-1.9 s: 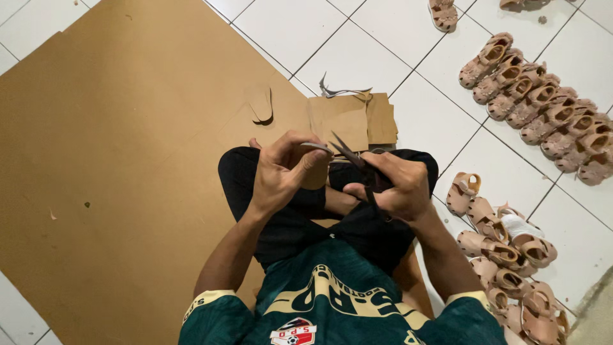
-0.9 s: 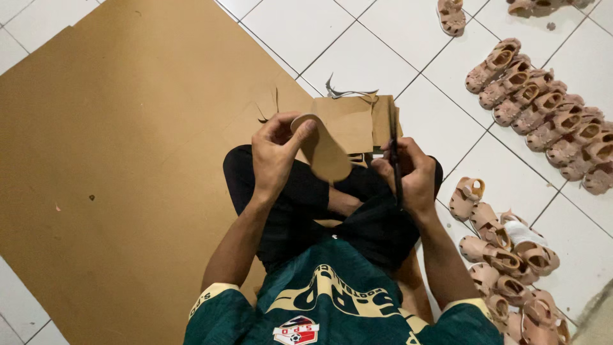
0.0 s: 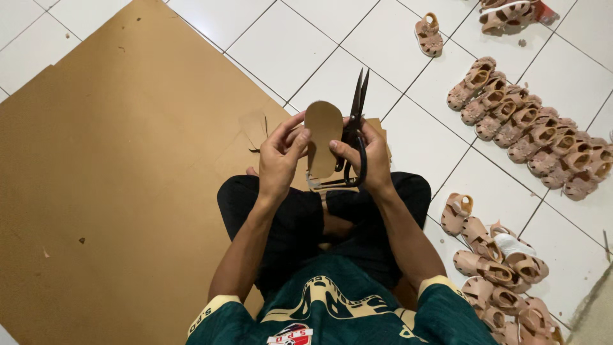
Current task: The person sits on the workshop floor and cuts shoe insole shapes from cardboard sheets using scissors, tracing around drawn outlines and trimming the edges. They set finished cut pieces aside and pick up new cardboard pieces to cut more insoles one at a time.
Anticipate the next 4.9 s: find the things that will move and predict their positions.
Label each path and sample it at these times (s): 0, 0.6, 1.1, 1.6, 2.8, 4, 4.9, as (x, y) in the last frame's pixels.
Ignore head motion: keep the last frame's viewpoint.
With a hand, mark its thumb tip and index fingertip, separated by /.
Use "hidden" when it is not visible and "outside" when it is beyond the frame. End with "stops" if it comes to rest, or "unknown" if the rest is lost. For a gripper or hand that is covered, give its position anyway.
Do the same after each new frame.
black metal scissors: (352, 129) (342, 157) (341, 173) (346, 179) (343, 176) (358, 186) (363, 187)
cut cardboard insole: (323, 139) (314, 159) (309, 176) (301, 175) (303, 175) (252, 126) (254, 130)
cardboard piece with traced insole outline: (336, 145) (336, 145) (336, 145) (336, 145) (336, 145) (336, 145) (315, 128)
left hand: (306, 133)/(307, 115) (316, 143)/(313, 135) (309, 165)/(309, 154) (309, 168)/(307, 157) (301, 159)/(303, 154) (250, 94)/(221, 98) (296, 128)/(290, 123)
right hand: (331, 143)/(337, 127) (320, 169)/(331, 148) (333, 199)/(346, 168) (338, 206)/(349, 178) (327, 198)/(340, 170) (346, 193)/(347, 190) (347, 196)/(361, 178)

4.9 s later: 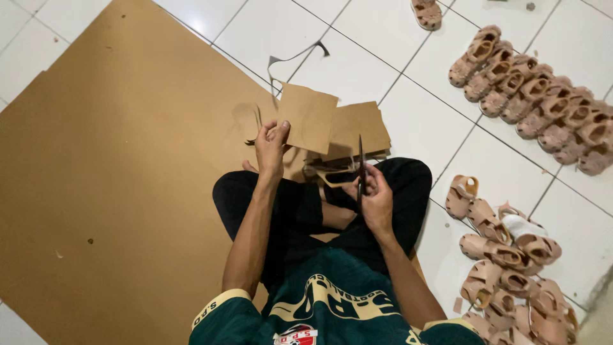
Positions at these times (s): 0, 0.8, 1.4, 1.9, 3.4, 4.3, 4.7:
black metal scissors: (362, 174) (330, 165) (329, 164) (333, 165) (335, 168) (345, 177) (350, 182)
cardboard piece with traced insole outline: (306, 117) (286, 102) (286, 106) (291, 112) (300, 123) (300, 136) (306, 142)
left hand: (289, 118)/(283, 113) (289, 125)/(278, 102) (294, 128)/(287, 106) (300, 130)/(293, 107) (300, 129)/(296, 114) (311, 135)/(307, 121) (312, 131)/(309, 127)
right hand: (346, 185)/(359, 165) (320, 175)/(317, 158) (317, 175)/(318, 155) (324, 175)/(325, 171) (324, 173)/(321, 157) (327, 170)/(325, 166) (330, 170)/(327, 167)

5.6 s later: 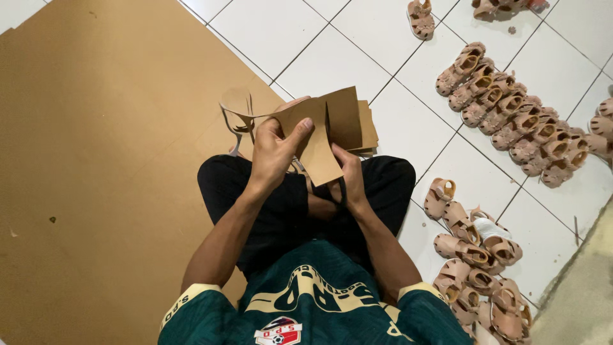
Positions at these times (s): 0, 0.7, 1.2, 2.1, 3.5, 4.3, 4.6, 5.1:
black metal scissors: (334, 153) (333, 152) (333, 151) (334, 152) (334, 157) (319, 138) (323, 133) (327, 134)
cardboard piece with traced insole outline: (309, 134) (311, 143) (311, 149) (309, 157) (294, 149) (275, 119) (282, 123) (282, 123)
left hand: (310, 121)/(308, 104) (312, 128)/(312, 124) (315, 134)/(309, 138) (315, 138)/(308, 148) (300, 128)/(300, 129) (292, 122)/(297, 116) (300, 125)/(291, 107) (302, 127)/(279, 95)
right hand: (319, 160)/(316, 150) (321, 159)/(318, 142) (322, 158)/(320, 144) (323, 161)/(322, 153) (326, 166)/(323, 162) (310, 145)/(306, 134) (312, 137)/(310, 134) (315, 141)/(313, 137)

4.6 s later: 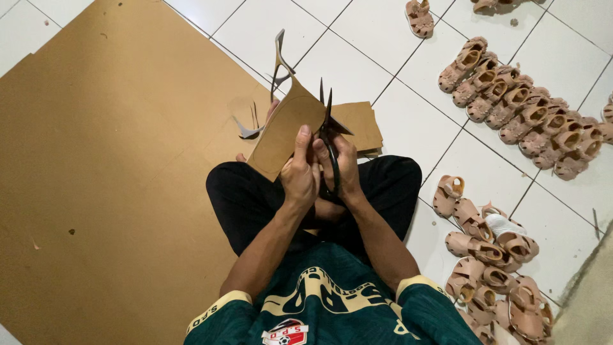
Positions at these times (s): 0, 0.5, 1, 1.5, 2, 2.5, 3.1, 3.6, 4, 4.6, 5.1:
black metal scissors: (326, 136) (330, 137) (332, 140) (335, 144) (353, 137) (329, 149) (329, 151) (334, 153) (330, 154) stops
left hand: (303, 130)/(293, 112) (305, 131)/(281, 102) (305, 129)/(287, 97) (302, 128)/(289, 94) (300, 129)/(292, 100) (295, 127)/(300, 120) (299, 131)/(302, 124) (299, 132)/(303, 126) (302, 126)/(303, 125) (301, 129)/(305, 128) (305, 131)/(308, 131)
right hand: (316, 141)/(314, 138) (318, 144)/(317, 141) (321, 148)/(321, 148) (322, 150)/(319, 138) (338, 142)/(336, 133) (320, 160)/(317, 141) (320, 165)/(317, 145) (322, 162)/(318, 151) (316, 164)/(316, 149) (321, 164)/(318, 151) (322, 163)/(322, 158)

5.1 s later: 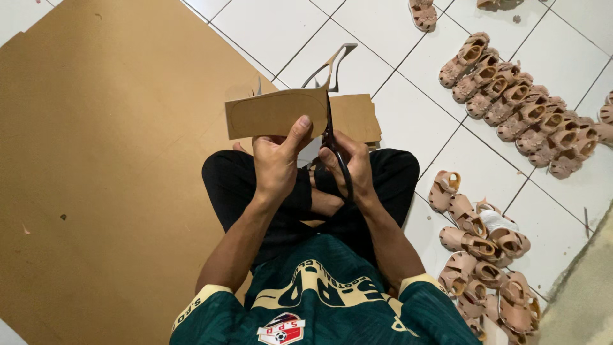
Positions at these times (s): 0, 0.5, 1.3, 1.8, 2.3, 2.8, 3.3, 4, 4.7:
cardboard piece with traced insole outline: (276, 113) (276, 109) (278, 97) (280, 100) (282, 98) (287, 102) (289, 99) (288, 98) (294, 105)
left hand: (304, 120)/(307, 120) (306, 120)/(310, 116) (300, 111)/(291, 102) (302, 118)/(292, 109) (302, 115)/(292, 108) (304, 118)/(299, 108) (304, 118)/(299, 105) (294, 103)/(291, 87) (301, 110)/(299, 91)
right hand: (320, 153)/(320, 149) (320, 152)/(318, 138) (315, 147)/(314, 138) (319, 151)/(318, 144) (319, 151)/(318, 142) (320, 152)/(319, 146) (320, 154)/(319, 144) (316, 158)/(313, 140) (317, 155)/(315, 151)

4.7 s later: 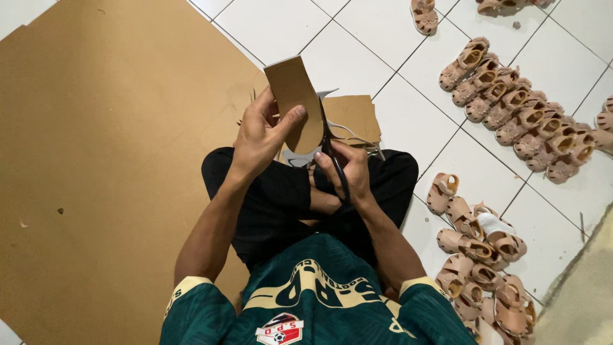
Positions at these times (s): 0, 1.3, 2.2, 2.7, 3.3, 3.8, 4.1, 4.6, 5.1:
black metal scissors: (327, 145) (331, 148) (335, 155) (335, 156) (338, 151) (335, 147) (333, 148) (332, 150) (324, 134)
cardboard piece with traced insole outline: (295, 103) (304, 120) (312, 139) (311, 140) (317, 154) (309, 154) (303, 151) (293, 141) (287, 118)
left hand: (303, 108)/(301, 90) (307, 115)/(305, 95) (310, 120)/(309, 104) (310, 121)/(312, 105) (319, 133)/(323, 121) (316, 133)/(322, 122) (316, 131)/(321, 127) (302, 120)/(303, 118) (301, 110)/(291, 92)
right hand: (317, 154)/(315, 150) (317, 157)/(314, 138) (322, 150)/(316, 138) (325, 155)/(319, 145) (325, 153)/(321, 137) (325, 158)/(323, 147) (325, 157)/(322, 147) (322, 158)/(321, 146) (317, 140)/(311, 136)

